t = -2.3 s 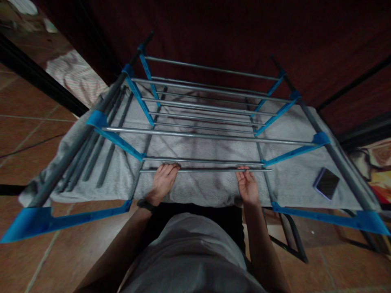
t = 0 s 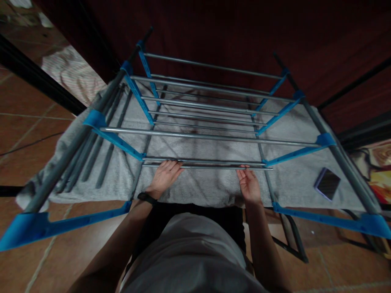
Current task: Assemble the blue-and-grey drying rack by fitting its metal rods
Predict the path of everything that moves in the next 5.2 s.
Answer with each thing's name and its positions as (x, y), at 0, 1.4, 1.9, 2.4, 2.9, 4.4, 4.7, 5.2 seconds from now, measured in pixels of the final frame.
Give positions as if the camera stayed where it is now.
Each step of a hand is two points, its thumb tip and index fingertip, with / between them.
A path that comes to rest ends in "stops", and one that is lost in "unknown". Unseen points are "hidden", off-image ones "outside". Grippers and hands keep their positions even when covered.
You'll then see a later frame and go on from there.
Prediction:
left hand: (182, 171)/(183, 165) (181, 170)/(182, 166) (181, 169)/(181, 165) (181, 169)/(181, 165) (180, 169)/(180, 165) (175, 167)/(177, 164) (175, 168)/(177, 164) (171, 167)/(173, 163)
right hand: (246, 169)/(248, 169) (247, 169)/(249, 168) (251, 169)/(251, 168) (255, 170)/(254, 169) stops

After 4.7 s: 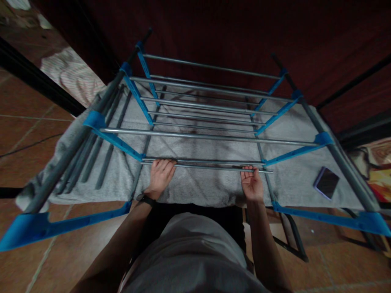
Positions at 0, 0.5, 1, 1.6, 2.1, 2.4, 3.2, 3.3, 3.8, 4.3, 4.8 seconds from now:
right hand: (256, 168)/(255, 169) (254, 167)/(254, 166) (251, 163)/(251, 163) (252, 161)/(252, 162) (251, 165)/(251, 164) stops

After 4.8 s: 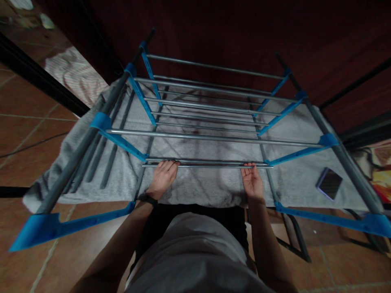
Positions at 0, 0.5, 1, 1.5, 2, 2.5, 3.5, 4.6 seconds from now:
right hand: (254, 167)/(254, 165) (254, 167)/(254, 166) (254, 167)/(254, 165) (253, 166)/(254, 165) (253, 166)/(254, 165) (255, 165)/(255, 165) (257, 161)/(256, 160) (261, 160)/(259, 160)

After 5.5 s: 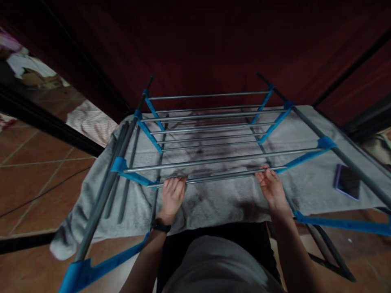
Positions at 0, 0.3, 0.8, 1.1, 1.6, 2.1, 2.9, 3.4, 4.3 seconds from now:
left hand: (184, 184)/(187, 182) (184, 185)/(188, 181) (185, 186)/(190, 181) (186, 188)/(191, 182) (184, 187)/(189, 181) (180, 188)/(181, 183) (182, 190)/(181, 186) (182, 190)/(181, 185) (159, 190)/(153, 190)
right hand: (267, 170)/(269, 172) (267, 171)/(267, 170) (257, 173)/(259, 171) (257, 174)/(260, 174) (257, 174)/(260, 174) (257, 174)/(259, 174) (257, 173)/(259, 173) (255, 173)/(254, 171) (248, 174)/(248, 172)

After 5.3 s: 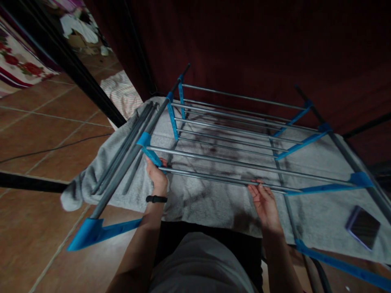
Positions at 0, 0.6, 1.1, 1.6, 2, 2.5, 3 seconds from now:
silver metal rod: (219, 179) (215, 179) (213, 181) (211, 181) stops
left hand: (146, 158)/(161, 163) (146, 159)/(162, 164) (148, 162)/(163, 164) (148, 162)/(158, 170) (149, 164)/(160, 172) (151, 164)/(163, 169) (152, 166)/(161, 169)
right hand: (259, 186)/(260, 185) (222, 185)/(218, 183) (165, 174)/(160, 169) (160, 173)/(165, 170) stops

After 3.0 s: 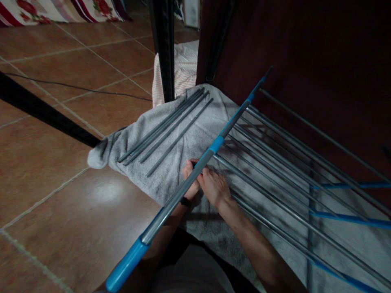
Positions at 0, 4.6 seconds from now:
right hand: (198, 172)/(201, 172) (219, 186)/(217, 185)

